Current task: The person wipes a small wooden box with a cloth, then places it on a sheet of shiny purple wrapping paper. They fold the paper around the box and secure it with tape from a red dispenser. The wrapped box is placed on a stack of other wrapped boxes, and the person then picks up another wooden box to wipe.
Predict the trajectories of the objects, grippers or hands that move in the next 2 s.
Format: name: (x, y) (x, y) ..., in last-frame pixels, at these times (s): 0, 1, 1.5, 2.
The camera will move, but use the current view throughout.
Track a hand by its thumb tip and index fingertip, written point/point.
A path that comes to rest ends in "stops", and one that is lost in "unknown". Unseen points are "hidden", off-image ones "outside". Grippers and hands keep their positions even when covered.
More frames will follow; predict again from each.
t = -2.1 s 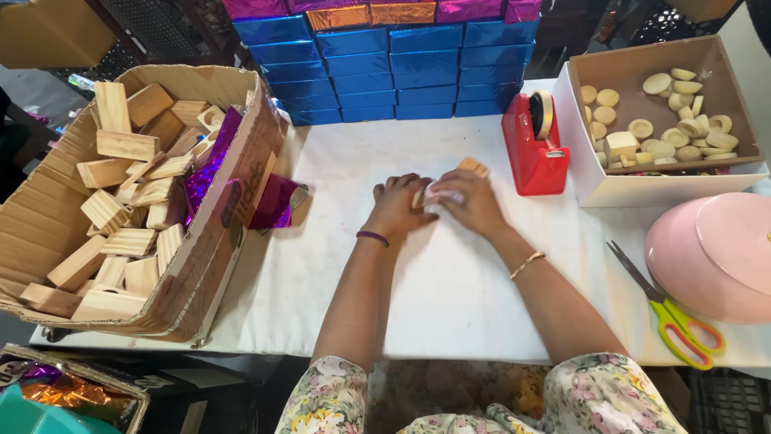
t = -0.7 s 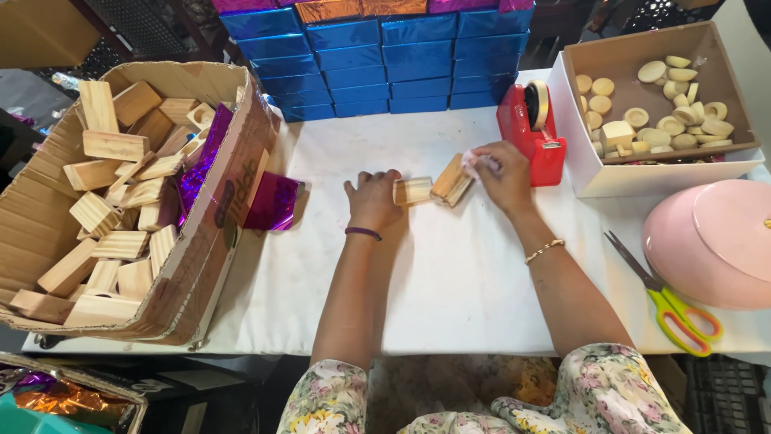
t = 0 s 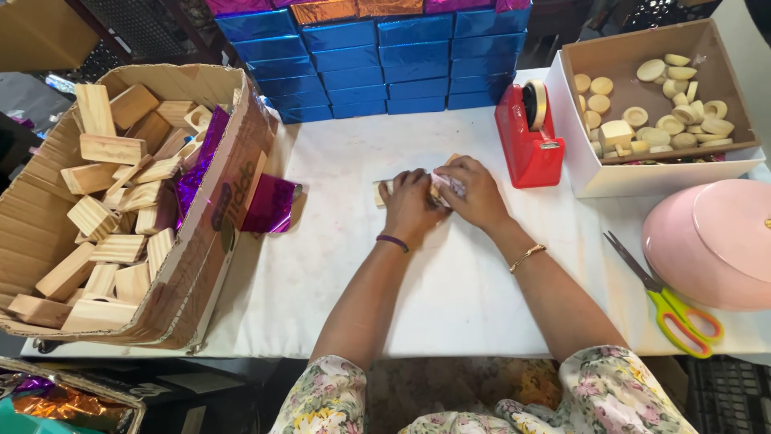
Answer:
wooden box base with two round holes: (448, 178) (447, 187) (447, 190) (440, 192)
flat wooden box lid: (389, 192) (409, 186) (419, 184) (420, 188)
pale pink cloth: (446, 183) (463, 163) (442, 192) (452, 175)
left hand: (449, 212)/(433, 180) (431, 207)/(434, 156) (423, 197)/(421, 176) (419, 195)/(427, 183)
right hand: (438, 186)/(437, 173) (466, 175)/(457, 161) (440, 192)/(439, 183) (449, 185)/(444, 177)

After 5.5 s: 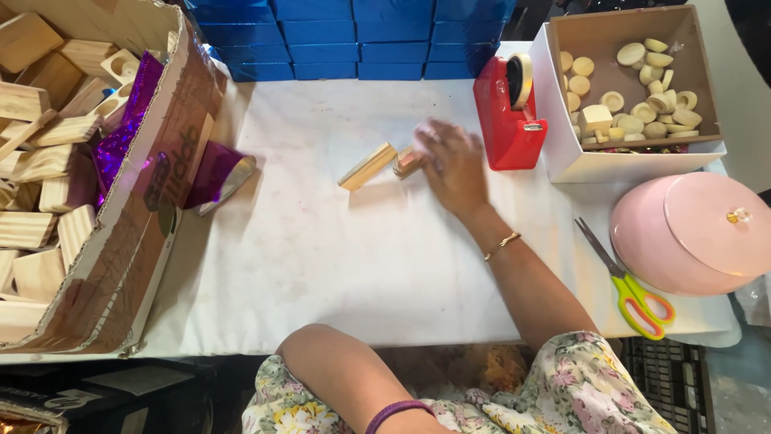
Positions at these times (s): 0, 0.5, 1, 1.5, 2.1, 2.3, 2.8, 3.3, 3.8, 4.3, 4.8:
wooden box base with two round holes: (411, 162) (418, 152) (424, 144) (419, 159) (436, 164) (429, 170) (421, 157) (390, 158) stops
pale pink cloth: (431, 135) (449, 144) (467, 146) hidden hidden hidden (717, 135) (600, 152) (471, 170) (443, 155) (440, 180)
small round wooden cup: hidden hidden hidden hidden hidden hidden hidden (464, 143) (412, 158) (421, 141) (432, 153)
small round wooden cup: hidden hidden hidden hidden hidden hidden hidden (472, 144) (449, 194) stops
right hand: (420, 155)/(418, 132) (426, 166)/(425, 136) (466, 159)/(457, 149) (519, 108)/(512, 109) (626, 109)/(631, 95) (656, 102)/(658, 88) (653, 108)/(653, 103) (473, 153)/(466, 130) (455, 187)/(456, 160) (442, 158)/(438, 144) (438, 154)/(432, 148)

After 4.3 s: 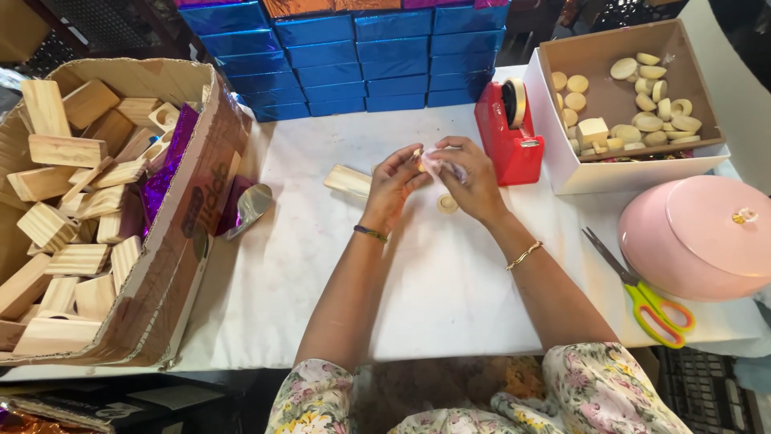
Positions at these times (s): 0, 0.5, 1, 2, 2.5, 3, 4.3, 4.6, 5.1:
pale pink cloth: (438, 165) (440, 190) (442, 190) (439, 175) (436, 163) (439, 160) (460, 149) (438, 168) (434, 164)
small round wooden cup: (419, 154) (430, 164) (430, 171) (423, 161) (421, 158) (421, 155) (402, 168) stops
small round wooden cup: (447, 203) (447, 203) (447, 203) (447, 203) (447, 203) (447, 203) (447, 196) (418, 168) (417, 160)
left hand: (413, 159)/(420, 146) (436, 171)/(431, 148) (436, 178)/(430, 158) (429, 169)/(422, 152) (422, 167)/(422, 152) (422, 166)/(419, 147) (446, 206)/(451, 186) (407, 159)/(415, 157) (410, 150)/(417, 146)
right hand: (438, 168)/(432, 155) (436, 166)/(430, 160) (435, 169)/(430, 166) (434, 159)/(431, 154) (434, 162)/(429, 152) (435, 162)/(430, 149) (460, 146)/(461, 135) (440, 155)/(437, 146) (430, 161)/(427, 152)

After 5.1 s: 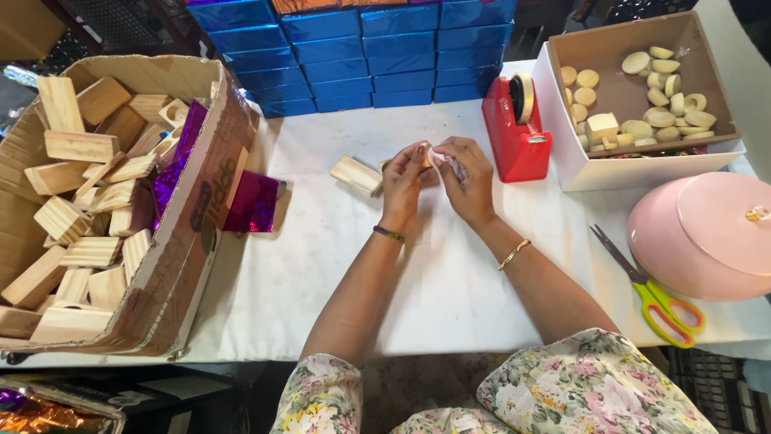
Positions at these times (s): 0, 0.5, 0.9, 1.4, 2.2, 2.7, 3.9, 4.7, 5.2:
wooden box base with two round holes: (393, 168) (393, 168) (393, 168) (393, 168) (393, 168) (393, 168) (393, 168) (411, 180) (396, 186)
flat wooden box lid: (357, 175) (357, 175) (357, 175) (357, 175) (357, 175) (357, 175) hidden (409, 169) (404, 174)
pale pink cloth: (445, 162) (452, 159) (431, 168) (420, 181) (435, 185) (425, 192) (458, 161) (449, 164) (492, 154)
small round wooden cup: (426, 158) (438, 163) hidden hidden hidden hidden (385, 173) hidden hidden
left hand: (420, 148)/(427, 144) (432, 157)/(437, 152) (416, 151)/(430, 159) (399, 153)/(409, 147) (410, 156)/(419, 130) (405, 159)/(411, 130) (365, 152)/(347, 137) (413, 194)/(402, 141) (413, 193)/(393, 138)
right hand: (440, 159)/(437, 150) (451, 158)/(450, 147) (434, 170)/(430, 158) (421, 186)/(410, 173) (426, 184)/(419, 169) (418, 190)/(412, 174) (453, 165)/(450, 136) (445, 168)/(438, 145) (429, 178)/(421, 151)

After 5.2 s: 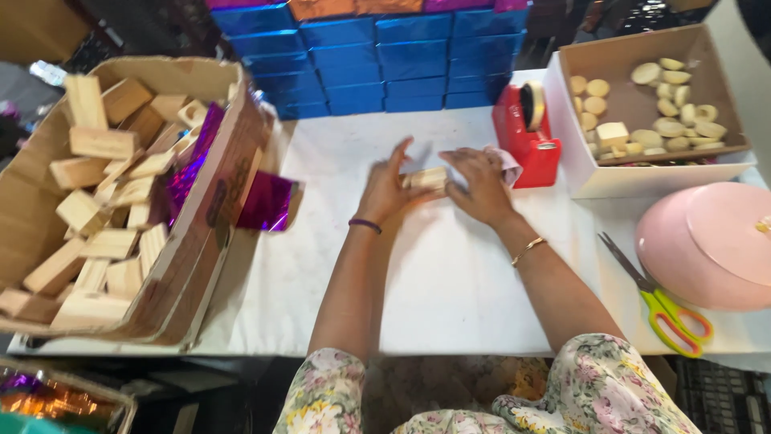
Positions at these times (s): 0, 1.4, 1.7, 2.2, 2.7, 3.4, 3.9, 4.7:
purple and silver foil sheet: (269, 201) (419, 170) (440, 179) (427, 189) (426, 177) (431, 171) (436, 172) (426, 198)
left hand: (432, 198)/(414, 143) (393, 153)/(394, 140) (417, 162)/(415, 165) (402, 159)/(402, 161) (397, 159)/(396, 166) (404, 159)/(400, 167) (405, 154)/(406, 164) (396, 150)/(394, 158)
right hand: (449, 184)/(442, 156) (451, 173)/(448, 163) (476, 151)/(474, 139) (469, 155)/(464, 149) (460, 161)/(464, 150) (470, 154)/(469, 152) (468, 154)/(469, 147) (454, 173)/(465, 145)

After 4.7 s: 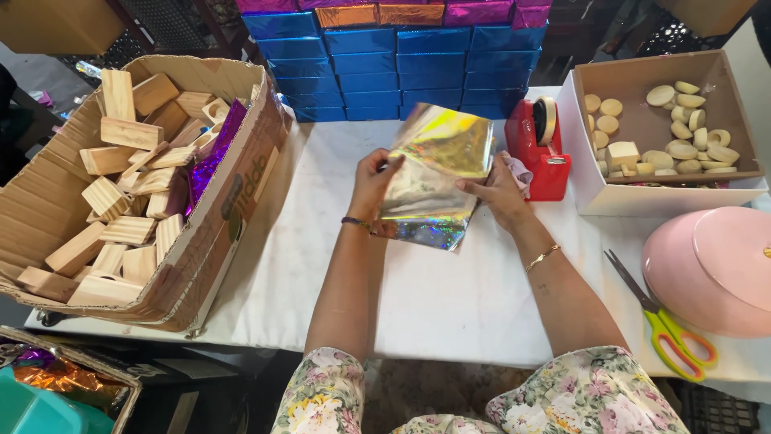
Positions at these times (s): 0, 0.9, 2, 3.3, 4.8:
pale pink cloth: (519, 174) (519, 174) (519, 174) (556, 198) (567, 220)
purple and silver foil sheet: (428, 205) (442, 194) (446, 202) (427, 187) (427, 184)
purple and silver foil sheet: (443, 147) (303, 190) stops
left hand: (402, 157)/(399, 164) (350, 175)/(314, 166) (406, 171)/(389, 155) (394, 168)/(381, 155) (389, 169)/(377, 147)
right hand: (457, 182)/(469, 155) (468, 170)/(477, 158) (473, 162)/(468, 162) (568, 202)/(563, 184) (461, 164)/(463, 163)

